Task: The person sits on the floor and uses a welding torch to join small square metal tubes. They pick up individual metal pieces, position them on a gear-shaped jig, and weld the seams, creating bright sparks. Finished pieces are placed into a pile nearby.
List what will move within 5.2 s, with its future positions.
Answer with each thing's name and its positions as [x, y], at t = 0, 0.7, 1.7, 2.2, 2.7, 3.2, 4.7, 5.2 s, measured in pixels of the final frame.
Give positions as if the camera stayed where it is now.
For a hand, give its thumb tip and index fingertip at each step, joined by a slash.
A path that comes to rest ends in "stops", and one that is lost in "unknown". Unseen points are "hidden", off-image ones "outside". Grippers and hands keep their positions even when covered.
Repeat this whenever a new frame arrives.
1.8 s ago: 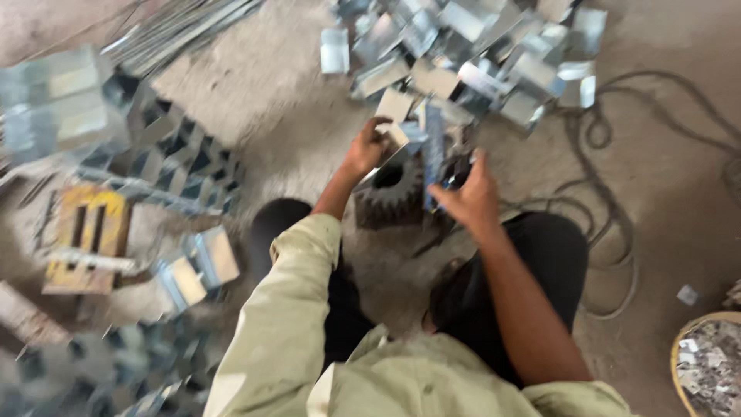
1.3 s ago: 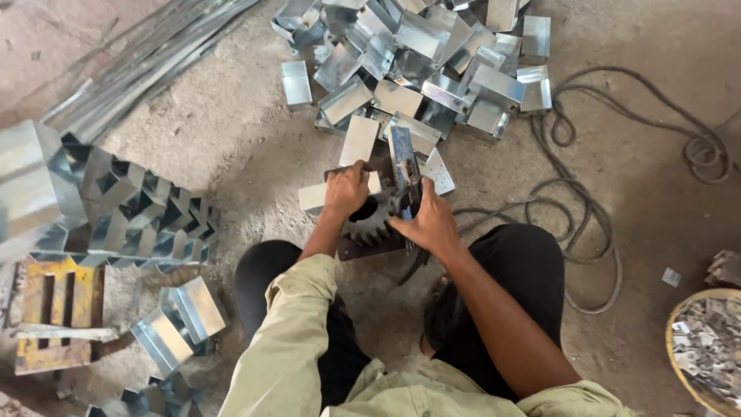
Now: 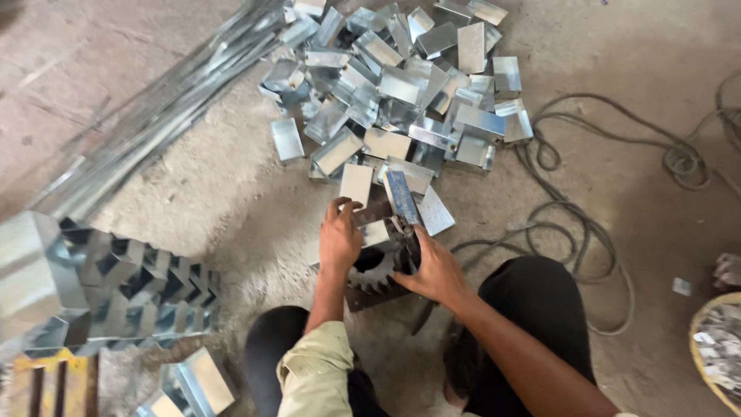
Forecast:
square sheet-metal tube: [357, 240] [351, 240] [356, 235] [357, 235] [358, 235] [358, 235] [354, 216] [354, 213]
left hand: [349, 223]/[359, 204] [344, 217]/[353, 202] [325, 205]/[334, 194] [326, 203]/[333, 191] [324, 207]/[324, 186] [353, 237]/[341, 202] [355, 218]/[356, 223] [355, 216]/[354, 215]

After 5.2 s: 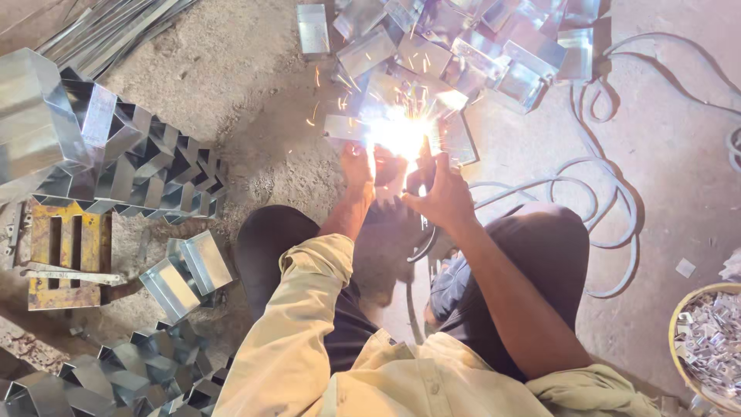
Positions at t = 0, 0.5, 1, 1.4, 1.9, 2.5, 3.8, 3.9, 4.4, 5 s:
black welding torch: [425, 168] [436, 158] [438, 163] [438, 159] [430, 165] [429, 170] [443, 163] [442, 162] [428, 168] [427, 171]
square sheet-metal tube: [366, 132] [366, 132] [368, 166] [362, 166] [376, 156] [379, 156] [380, 119] [369, 134] stops
left hand: [367, 135]/[366, 134] [362, 139]/[362, 137] [394, 165]/[388, 158] [365, 186]/[370, 185] [376, 150]/[384, 140] [356, 139]/[362, 115] [390, 153]/[370, 135] [377, 130]/[368, 130] [362, 137]/[352, 132] [369, 138]/[363, 135]
right hand: [405, 196]/[433, 165] [409, 182]/[445, 142] [415, 186]/[456, 142] [415, 185]/[456, 142] [411, 190]/[444, 148] [412, 195]/[442, 153] [420, 185]/[460, 143] [418, 186]/[458, 141] [410, 194]/[442, 148] [411, 198]/[442, 154]

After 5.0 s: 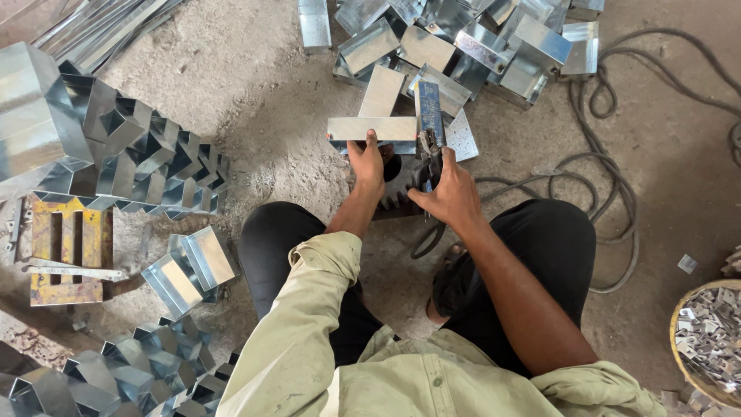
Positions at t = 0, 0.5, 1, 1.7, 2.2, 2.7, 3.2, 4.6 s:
black welding torch: [430, 166] [433, 168] [440, 155] [434, 160] [436, 171] [438, 177] [423, 179] [430, 206]
square sheet-metal tube: [372, 132] [373, 131] [371, 132] [345, 153] [392, 20] hidden hidden hidden
square sheet-metal tube: [204, 258] [204, 258] [204, 258] [204, 258] [204, 258] [204, 258] [204, 258] [156, 144]
left hand: [371, 132]/[365, 129] [351, 133]/[353, 135] [353, 136]/[365, 139] [338, 134]/[330, 130] [421, 119]/[420, 66] [344, 112]/[342, 85] [261, 252]/[241, 242] [220, 199]/[131, 185]
right hand: [413, 193]/[444, 149] [412, 191]/[436, 161] [414, 180]/[451, 137] [413, 182]/[456, 141] [402, 201]/[430, 161] [417, 200]/[440, 160] [408, 205]/[438, 157] [410, 236]/[442, 180]

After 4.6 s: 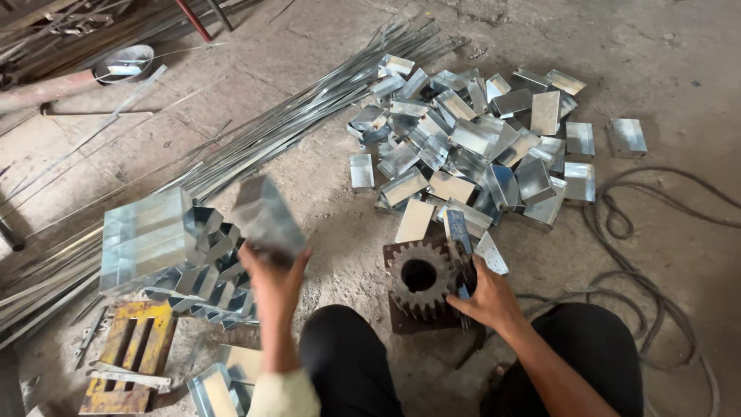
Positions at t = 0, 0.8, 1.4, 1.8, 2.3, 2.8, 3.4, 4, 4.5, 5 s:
black welding torch: [465, 273] [468, 239] stops
square sheet-metal tube: [269, 220] [419, 229] [423, 223] [424, 222] [425, 222] [427, 224] [426, 222] [413, 215] stops
left hand: [307, 256]/[254, 241] [414, 244]/[416, 217] [410, 236]/[415, 199] [406, 222]/[409, 194] [404, 220]/[406, 191] [395, 214]/[398, 186] [426, 235]/[420, 212] [407, 221]/[400, 214] [410, 220]/[409, 216] [414, 221]/[413, 218]
right hand: [450, 299]/[473, 253] [452, 257]/[477, 225] [449, 253]/[476, 220] [448, 252]/[467, 231] [453, 250]/[474, 223] [457, 247]/[481, 218] [454, 252]/[482, 220] [453, 251]/[483, 220] [451, 255]/[475, 221] [455, 250]/[472, 225]

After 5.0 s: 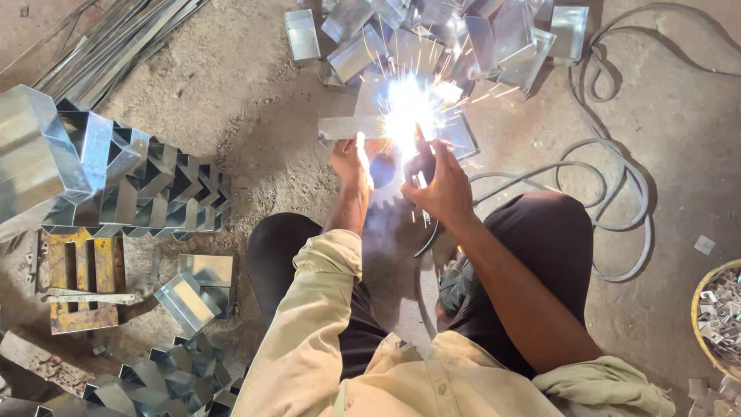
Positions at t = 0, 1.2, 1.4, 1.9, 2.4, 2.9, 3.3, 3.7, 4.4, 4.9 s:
square sheet-metal tube: [358, 131] [348, 143] [359, 160] [365, 155] [358, 157] [358, 157] [368, 154] [363, 123] [368, 130] [369, 130]
left hand: [359, 136]/[358, 132] [360, 145]/[367, 130] [371, 141]/[379, 131] [342, 124]/[347, 103] [309, 113]/[312, 98] [308, 113]/[309, 97] [381, 177]/[367, 129] [363, 127]/[358, 119] [371, 130]/[366, 133] [370, 131]/[364, 132]
right hand: [406, 182]/[426, 147] [406, 185]/[439, 140] [406, 187]/[436, 141] [405, 188]/[430, 140] [405, 185]/[421, 146] [406, 180]/[433, 136] [410, 179]/[439, 133] [407, 178]/[440, 134] [405, 187]/[439, 143] [407, 187]/[433, 153]

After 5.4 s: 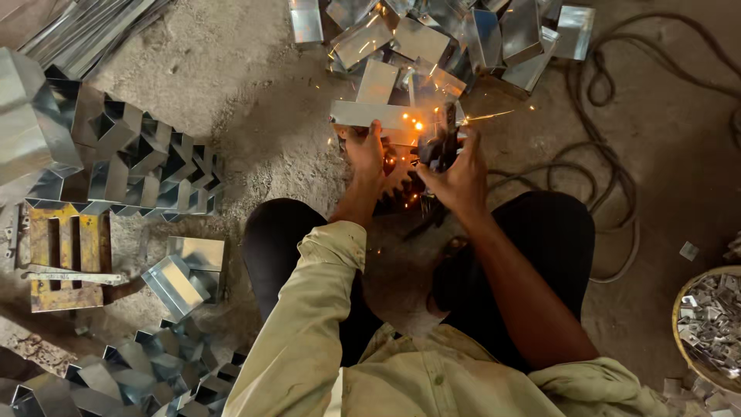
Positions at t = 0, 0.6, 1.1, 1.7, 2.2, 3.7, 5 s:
black welding torch: [442, 144] [451, 145] [436, 150] [451, 160] [468, 136] [462, 159] [430, 148]
square sheet-metal tube: [375, 120] [342, 142] outside hidden hidden hidden hidden
square sheet-metal tube: [175, 286] [175, 286] [175, 286] [175, 286] [175, 286] [212, 226] [379, 128]
left hand: [376, 122]/[371, 122] [339, 122]/[327, 117] [412, 42]/[404, 9] [249, 258]/[247, 257] [255, 276]/[234, 272] [224, 248]/[204, 239] [376, 142]/[371, 99]
right hand: [417, 165]/[457, 130] [426, 164]/[470, 128] [416, 171]/[450, 133] [455, 133]/[446, 140] [467, 127]/[463, 131] [452, 152]/[454, 154] [409, 169]/[442, 125]

